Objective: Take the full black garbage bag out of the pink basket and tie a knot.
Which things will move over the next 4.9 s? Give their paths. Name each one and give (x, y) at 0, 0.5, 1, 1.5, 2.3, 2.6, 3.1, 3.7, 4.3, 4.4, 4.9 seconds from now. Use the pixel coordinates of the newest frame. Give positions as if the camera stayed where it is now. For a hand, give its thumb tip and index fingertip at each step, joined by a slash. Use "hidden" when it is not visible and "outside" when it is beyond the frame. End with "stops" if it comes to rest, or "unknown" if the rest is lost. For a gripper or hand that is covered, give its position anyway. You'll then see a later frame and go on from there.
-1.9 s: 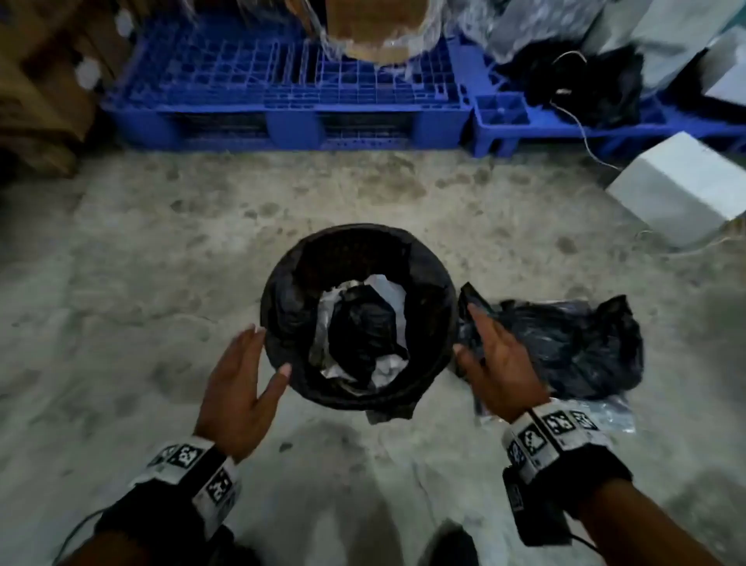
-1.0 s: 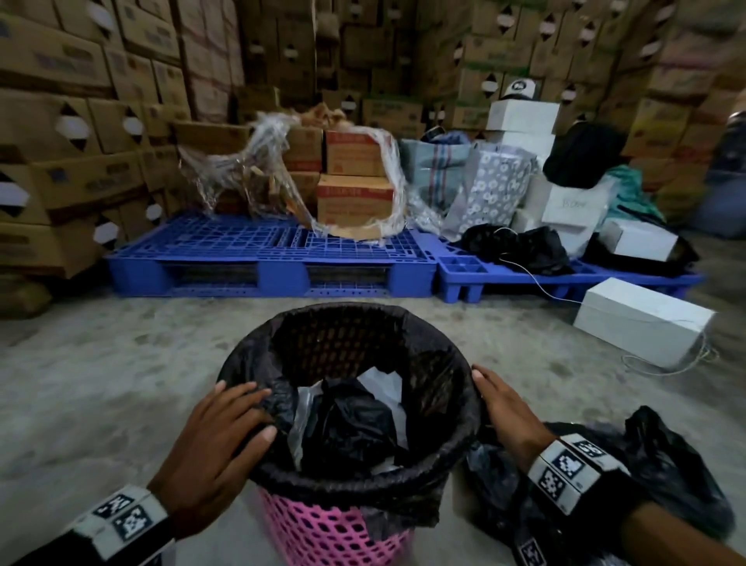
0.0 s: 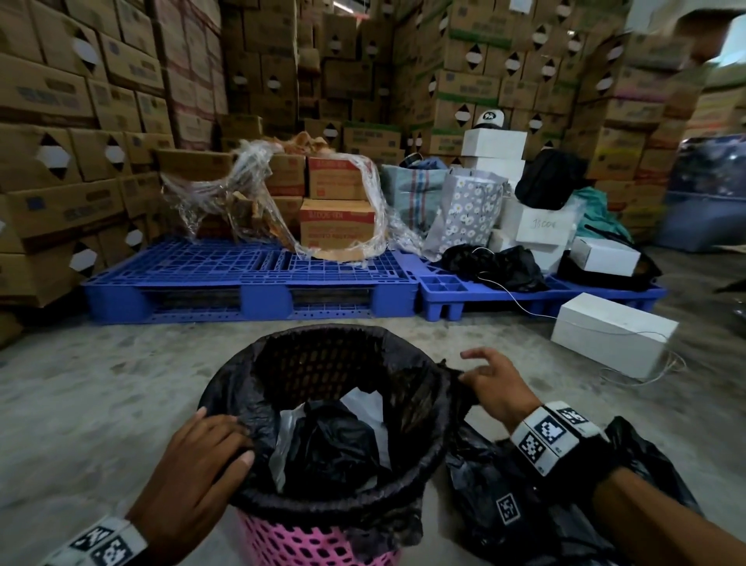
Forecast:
full black garbage bag: (332, 429) (309, 437) (303, 425) (284, 429) (298, 434) (301, 441) (305, 437) (311, 426) (313, 436) (313, 436) (313, 444)
left hand: (249, 450)/(258, 457) (256, 442)/(233, 474) (186, 420)/(191, 440) (170, 343)/(160, 325) (287, 346)/(288, 353) (247, 362)/(210, 366) (242, 339)/(235, 369) (316, 341)/(308, 372) (301, 364)/(291, 384) (298, 358)/(297, 364) (292, 356)/(294, 374)
right hand: (465, 381)/(463, 360) (315, 368)/(291, 355) (330, 332)/(324, 324) (330, 324)/(318, 303) (312, 377)/(304, 380) (353, 368)/(378, 369) (365, 330)/(375, 335) (310, 322)/(321, 310) (318, 372)/(313, 373) (316, 373)/(315, 376) (302, 373)/(324, 369)

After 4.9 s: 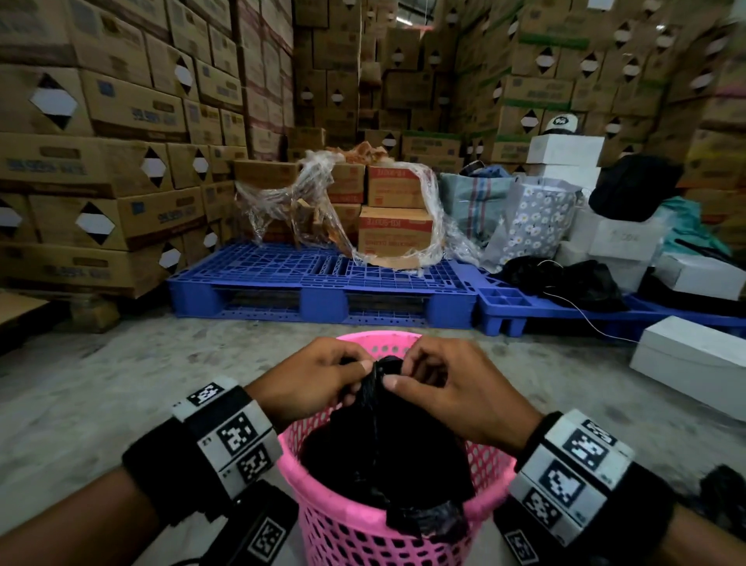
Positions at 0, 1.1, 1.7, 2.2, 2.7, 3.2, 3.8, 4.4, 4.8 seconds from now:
full black garbage bag: (390, 455) (383, 460) (392, 462) (385, 459) (384, 458) (384, 458) (385, 458) (388, 455) (399, 330)
left hand: (371, 362)/(373, 381) (281, 404)/(278, 407) (394, 375)/(412, 389) (371, 377)/(361, 401) (374, 389)/(382, 376) (371, 376)/(378, 391) (341, 371)/(353, 357) (368, 374)/(367, 376) (369, 272)/(377, 254)
right hand: (384, 381)/(404, 379) (520, 416)/(509, 418) (399, 352)/(391, 352) (388, 397)/(387, 396) (386, 387)/(377, 392) (385, 376)/(391, 377) (424, 374)/(427, 376) (489, 426)/(473, 381) (511, 298)/(494, 332)

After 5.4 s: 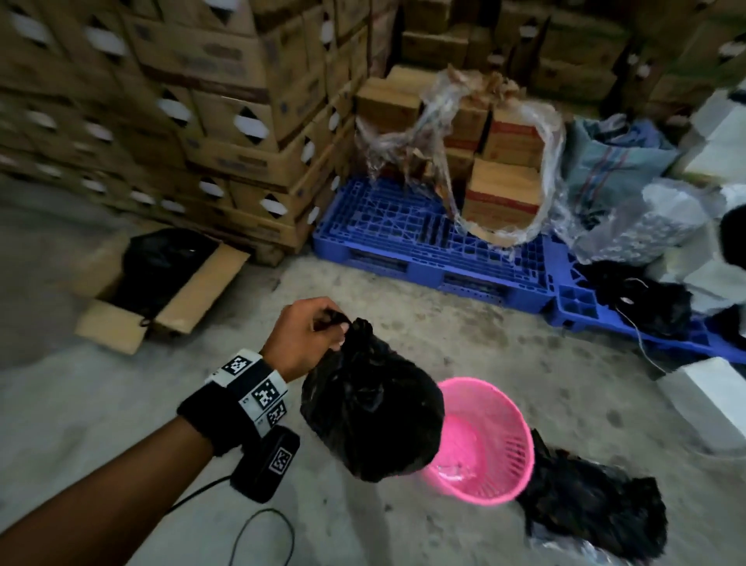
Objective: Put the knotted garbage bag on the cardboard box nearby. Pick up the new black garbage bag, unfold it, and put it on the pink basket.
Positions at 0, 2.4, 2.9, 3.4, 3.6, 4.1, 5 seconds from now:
new empty black garbage bag: (594, 499) (594, 499) (594, 499) (594, 499) (594, 499) (584, 501) (568, 443)

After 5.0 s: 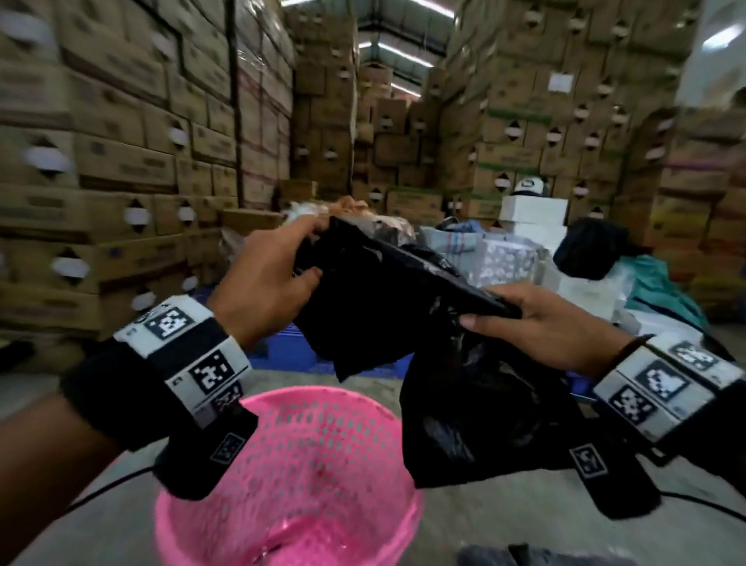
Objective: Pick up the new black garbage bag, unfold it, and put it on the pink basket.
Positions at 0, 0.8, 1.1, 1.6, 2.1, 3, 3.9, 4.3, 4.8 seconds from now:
new empty black garbage bag: (437, 344) (360, 379) (327, 379) (343, 394) (328, 440) (309, 483) (299, 523) (310, 515) (310, 505)
left hand: (322, 268)/(335, 224) (320, 323)/(310, 296) (270, 320)/(263, 307) (229, 391)/(220, 366) (280, 399)/(290, 332) (223, 484)/(231, 474) outside (156, 555)/(169, 532) (180, 464)/(157, 503)
right hand: (464, 317)/(468, 331) (354, 371)/(353, 370) (389, 367)/(386, 335) (394, 304)/(393, 314) (317, 381)/(317, 383) (338, 449)/(347, 438) outside (441, 498)/(438, 516) (387, 455)/(395, 452)

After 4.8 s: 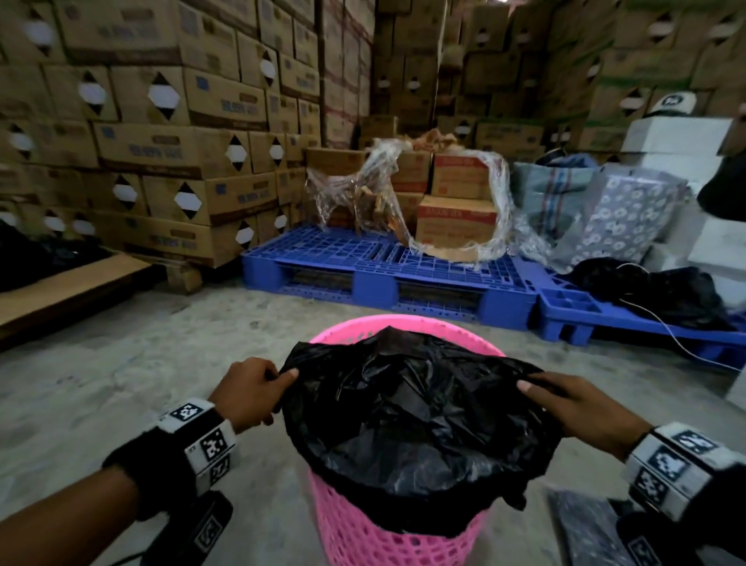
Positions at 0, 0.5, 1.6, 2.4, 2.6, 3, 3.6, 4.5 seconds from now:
new empty black garbage bag: (414, 422) (415, 420) (411, 422) (379, 395) (374, 375) (372, 389) (385, 404) (398, 424)
pink plastic basket: (402, 484) (402, 484) (410, 482) (400, 476) (395, 459) (380, 484) (391, 503) (366, 536)
left hand: (299, 368)/(282, 397) (313, 348)/(312, 348) (314, 395)/(321, 348) (273, 461)/(300, 441) (280, 404)/(312, 389) (341, 449)/(336, 441) (356, 502)/(353, 485) (331, 525)/(337, 504)
right hand: (508, 385)/(507, 386) (496, 371)/(487, 359) (513, 445)/(539, 491) (483, 488)/(465, 458) (470, 447)/(471, 440) (444, 434)/(433, 395) (483, 492)/(496, 476) (520, 510)/(520, 485)

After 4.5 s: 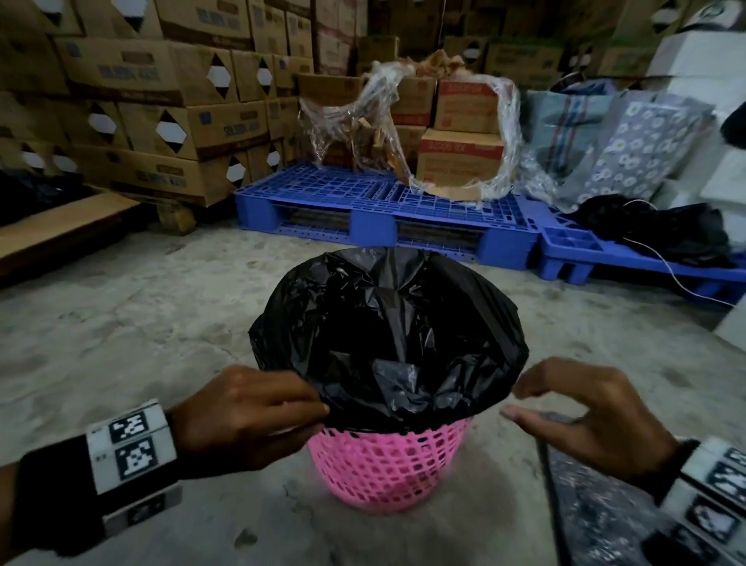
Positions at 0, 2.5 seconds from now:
new empty black garbage bag: (390, 338) (415, 365)
left hand: (324, 426)/(331, 410) (325, 311)/(346, 284)
right hand: (506, 414)/(508, 394) (397, 372)/(401, 344)

